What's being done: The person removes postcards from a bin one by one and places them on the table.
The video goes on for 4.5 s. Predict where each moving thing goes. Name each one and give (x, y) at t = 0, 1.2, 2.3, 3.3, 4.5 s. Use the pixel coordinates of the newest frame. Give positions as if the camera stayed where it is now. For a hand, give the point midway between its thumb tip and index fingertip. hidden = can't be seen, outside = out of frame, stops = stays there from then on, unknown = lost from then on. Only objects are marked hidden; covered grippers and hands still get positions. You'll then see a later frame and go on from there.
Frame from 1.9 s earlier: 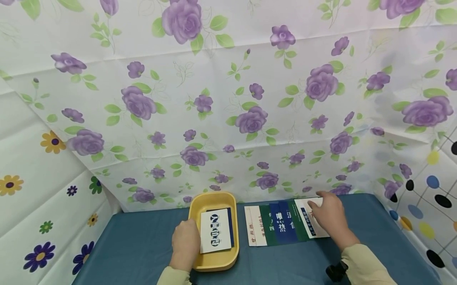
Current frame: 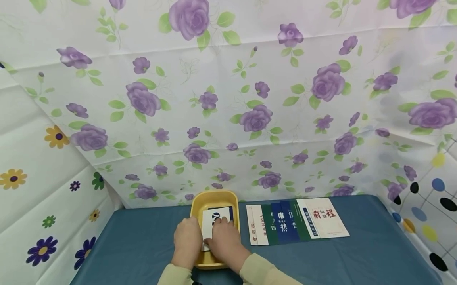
white postcard with large blue characters: (216, 229) (213, 231) (213, 225) (227, 202) (309, 187)
right hand: (210, 228) (213, 229) (218, 224) (235, 202) (315, 186)

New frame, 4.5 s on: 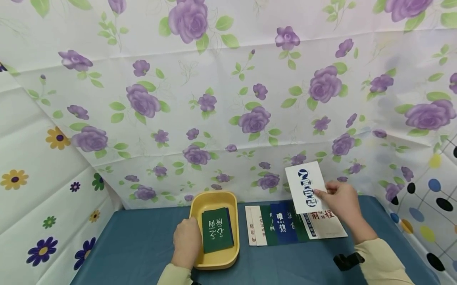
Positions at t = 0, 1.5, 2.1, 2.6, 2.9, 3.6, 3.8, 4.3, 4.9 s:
white postcard with large blue characters: (307, 188) (330, 216) (329, 216) (335, 217) stops
right hand: (313, 187) (335, 220) (336, 218) (304, 195) (272, 192) (213, 217) (210, 227) (214, 226) (215, 227)

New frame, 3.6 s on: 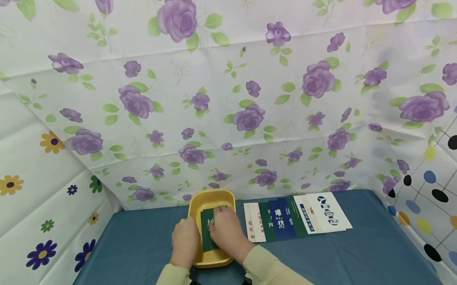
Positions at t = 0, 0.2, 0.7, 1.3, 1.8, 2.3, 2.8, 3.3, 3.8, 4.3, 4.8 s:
green postcard with large white characters: (211, 227) (211, 226) (212, 226) (211, 225) (211, 224) (216, 220) (226, 202) (253, 186) (291, 180) (327, 188) (334, 205)
right hand: (211, 216) (209, 226) (213, 225) (213, 225) (215, 219) (219, 216) (229, 198) (258, 185) (295, 179) (330, 187) (338, 204)

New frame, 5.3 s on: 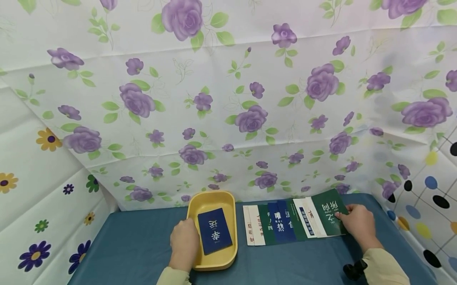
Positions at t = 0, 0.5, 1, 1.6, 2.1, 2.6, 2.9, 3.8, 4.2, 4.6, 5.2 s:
blue postcard with two white characters: (215, 231) (215, 231) (215, 231) (215, 231) (215, 231) (210, 230) (209, 229) (209, 227) (209, 226) (209, 226) (211, 219)
right hand: (335, 211) (334, 210) (334, 210) (293, 189) (232, 204) (213, 218) (210, 222) (210, 232) (210, 230) (216, 224) (217, 215)

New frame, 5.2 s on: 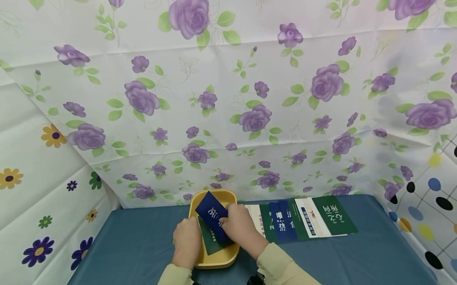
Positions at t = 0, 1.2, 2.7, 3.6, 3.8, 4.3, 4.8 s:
blue postcard with two white characters: (216, 218) (273, 188) (339, 208) (339, 214) (339, 213) (336, 210) (343, 213)
right hand: (219, 214) (276, 190) (343, 207) (344, 212) (344, 213) (334, 200) (278, 188)

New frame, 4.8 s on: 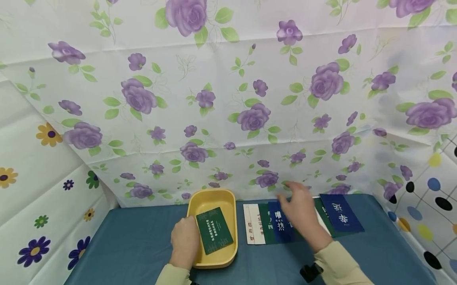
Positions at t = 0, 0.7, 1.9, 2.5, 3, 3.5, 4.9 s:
green postcard with small white text: (214, 230) (212, 230) (211, 230) (210, 230) (212, 218) (218, 210) (339, 189)
right hand: (277, 188) (214, 215) (211, 229) (213, 222) (215, 211) (224, 205) (342, 186)

